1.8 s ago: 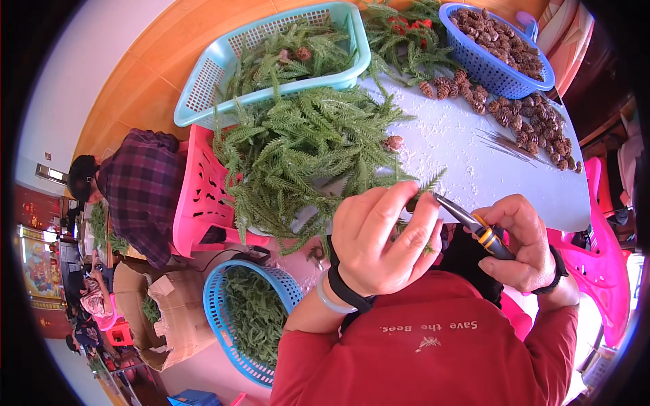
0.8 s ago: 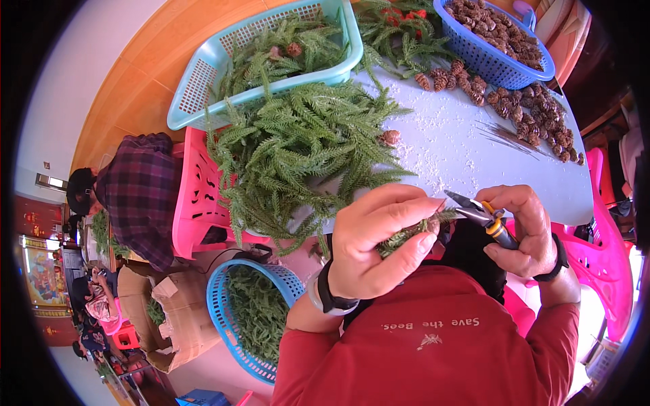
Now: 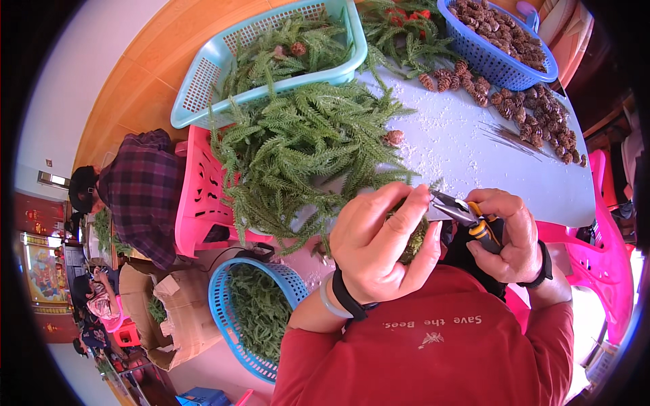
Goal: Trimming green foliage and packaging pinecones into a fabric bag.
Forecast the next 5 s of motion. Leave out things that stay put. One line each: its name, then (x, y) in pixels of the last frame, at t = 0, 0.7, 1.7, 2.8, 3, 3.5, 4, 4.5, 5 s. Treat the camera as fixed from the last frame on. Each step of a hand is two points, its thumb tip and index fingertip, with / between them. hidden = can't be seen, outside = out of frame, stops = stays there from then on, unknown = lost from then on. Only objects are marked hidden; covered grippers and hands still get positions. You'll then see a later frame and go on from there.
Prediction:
yellow and black needle-nose pliers: (470, 218) (481, 223) (486, 229) (485, 232) (484, 233) (486, 241) (481, 222) (479, 228) (477, 226)
green sprig with attached pinecone: (412, 239) (421, 238) (418, 248) (415, 229) (414, 230) (426, 280) (437, 229) (423, 260) (436, 255)
left hand: (424, 224)/(425, 191) (431, 255)/(441, 211) (438, 258)/(442, 214) (439, 233)/(448, 197) (436, 228)/(444, 194) (429, 248)/(447, 221) (443, 222)/(432, 196) (411, 234)/(440, 236) (432, 217)/(431, 205)
right hand: (478, 247)/(482, 209) (479, 246)/(486, 206) (489, 266)/(487, 212) (490, 263)/(494, 222) (488, 263)/(494, 224) (488, 256)/(493, 223) (483, 246)/(488, 211) (482, 260)/(481, 222) (480, 241)/(484, 214)

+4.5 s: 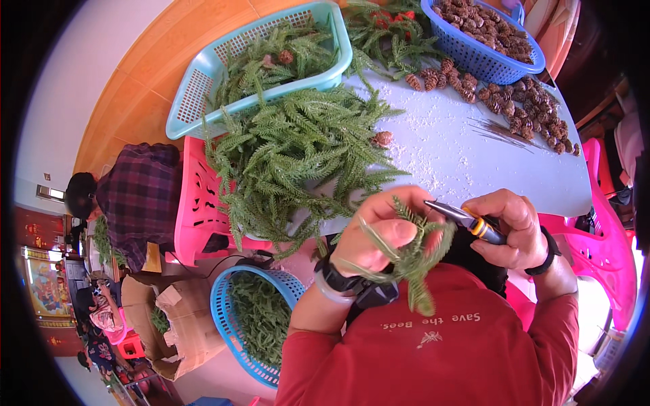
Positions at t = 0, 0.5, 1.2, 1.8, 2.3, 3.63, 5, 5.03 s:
green sprig with attached pinecone: (414, 256) (429, 250) (410, 222) (417, 271) (400, 200) (419, 251) (417, 237) (418, 241)
left hand: (400, 230)/(431, 232) (422, 213)/(421, 202) (414, 217)/(412, 211) (422, 223)/(421, 216) (406, 214)/(403, 212) (413, 209)/(415, 209) (411, 210)/(408, 202) (412, 211)/(409, 202)
right hand: (477, 254)/(472, 216) (473, 235)/(475, 207) (475, 258)/(478, 219) (473, 250)/(474, 214) (477, 266)/(476, 220) (483, 251)/(478, 207) (467, 248)/(465, 209) (468, 247)/(466, 209)

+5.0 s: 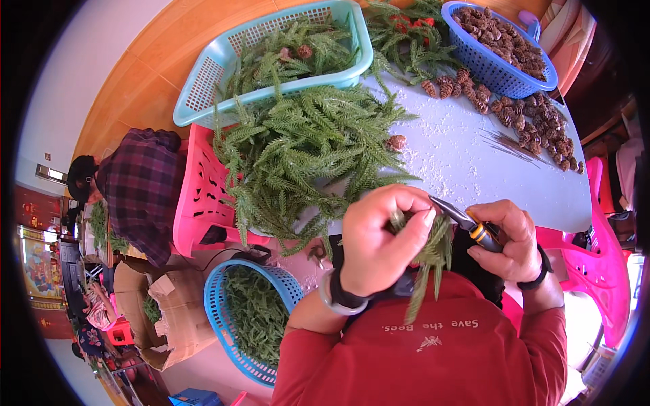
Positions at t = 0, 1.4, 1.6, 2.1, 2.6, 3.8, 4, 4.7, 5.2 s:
yellow and black needle-nose pliers: (471, 226) (494, 214) (495, 212) (496, 206) (490, 204) (485, 214) (491, 214) (479, 222) (477, 228)
green sprig with attached pinecone: (429, 247) (426, 264) (427, 265) (431, 259) (427, 254) (429, 239) (428, 240) (420, 244) (423, 246)
left hand: (424, 217)/(422, 208) (432, 230)/(427, 220) (431, 230)/(427, 222) (432, 222)/(431, 215) (431, 217)/(430, 206) (434, 220)/(433, 191) (430, 219)/(430, 191) (430, 232)/(417, 193) (434, 232)/(418, 200)
right hand: (473, 256)/(475, 218) (513, 214)/(518, 188) (523, 213)/(522, 192) (526, 204)/(520, 189) (524, 204)/(514, 188) (498, 240)/(493, 196) (507, 233)/(504, 187) (496, 242)/(491, 194) (493, 244)/(488, 200)

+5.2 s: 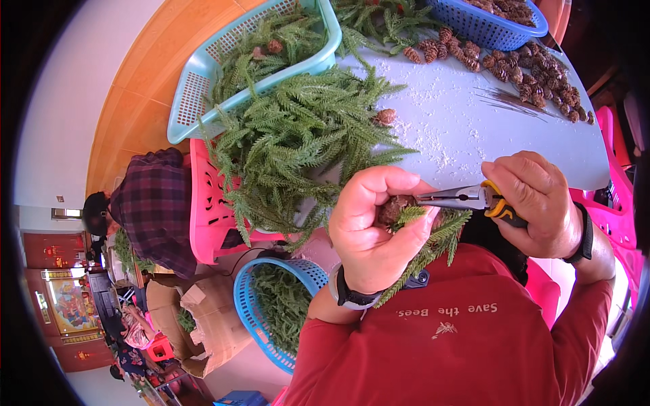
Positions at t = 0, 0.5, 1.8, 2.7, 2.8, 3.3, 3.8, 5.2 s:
yellow and black needle-nose pliers: (481, 198) (480, 202) (484, 171) (488, 153) (490, 150) (482, 136) (479, 126) (480, 121)
green sprig with attached pinecone: (421, 225) (422, 231) (422, 205) (221, 73) stops
plain green fir sprig: hidden hidden hidden hidden hidden hidden (369, 133) (458, 129)
left hand: (430, 210)/(404, 177) (427, 217)/(412, 177) (412, 201)/(396, 159) (194, 75)/(183, 74) (233, 82)/(224, 75) (456, 154)/(447, 141) (387, 159)/(373, 135) (423, 161)/(407, 141)
right hand: (503, 213)/(487, 166) (501, 214)/(482, 171) (502, 201)/(484, 152) (503, 173)/(486, 133) (506, 170)/(491, 132) (498, 157)/(484, 121) (491, 152)/(481, 113) (495, 130)/(468, 101)

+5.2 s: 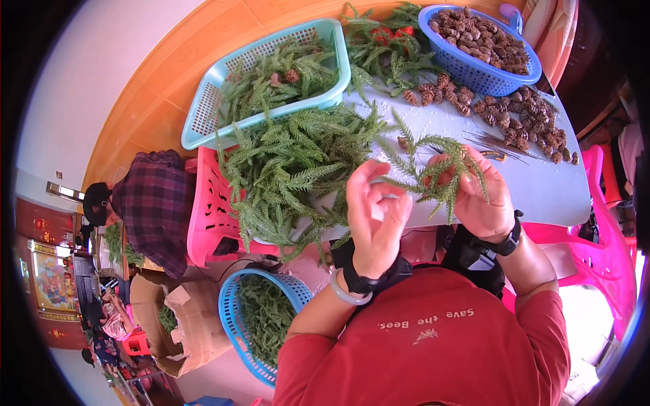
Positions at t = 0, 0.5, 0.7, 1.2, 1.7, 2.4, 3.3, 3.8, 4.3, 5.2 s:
plain green fir sprig: (439, 171) (423, 187) (415, 192) (411, 206) (421, 209) (431, 212) (414, 225) (428, 240) (421, 246) (410, 226)
brown pinecone with wire: (410, 97) (410, 97) (410, 97) (410, 97) (410, 97) (410, 97) (410, 97) (410, 97) (410, 97) (416, 86)
left hand: (405, 196)/(394, 178) (418, 205)/(405, 186) (413, 215)/(398, 194) (412, 231)/(394, 206) (388, 207)/(401, 204) (389, 214)/(393, 197) (413, 242)/(395, 233) (431, 249)/(413, 243) (430, 241)/(417, 245) (414, 221)/(405, 223)
right hand: (470, 173)/(450, 147) (463, 185)/(447, 167) (476, 184)/(468, 168) (444, 248)/(441, 214) (446, 234)/(441, 215) (446, 218)/(446, 203) (434, 237)/(429, 209) (435, 250)/(430, 231) (430, 148)/(429, 136) (417, 92)/(419, 87)

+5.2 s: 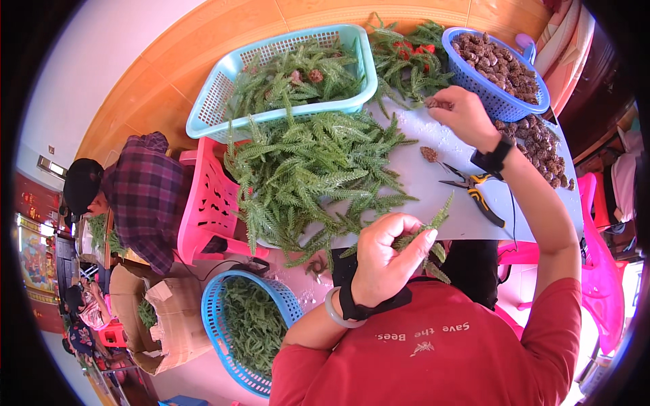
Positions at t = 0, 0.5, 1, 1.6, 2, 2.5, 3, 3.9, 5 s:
plain green fir sprig: (425, 236) (430, 230) (421, 231) (430, 233) (422, 235) (422, 234) (429, 220) (429, 220) (424, 230)
brown pinecone with wire: (435, 103) (477, 157) (443, 238) (466, 237) (459, 255) (451, 250) (464, 246) (457, 248) (476, 251)
left hand: (428, 233)/(419, 234) (425, 229)/(415, 229) (437, 246)/(416, 219) (438, 250)/(422, 234) (430, 254)/(411, 249) (433, 260)/(411, 238) (418, 248)/(409, 230) (418, 251)/(416, 240) (402, 226)/(395, 206)
right hand: (433, 109)/(435, 104) (478, 176)/(468, 155) (445, 244)/(442, 225) (459, 265)/(461, 231) (455, 269)/(454, 242) (452, 264)/(448, 240) (460, 260)/(458, 235) (458, 261)/(455, 236) (469, 266)/(470, 240)

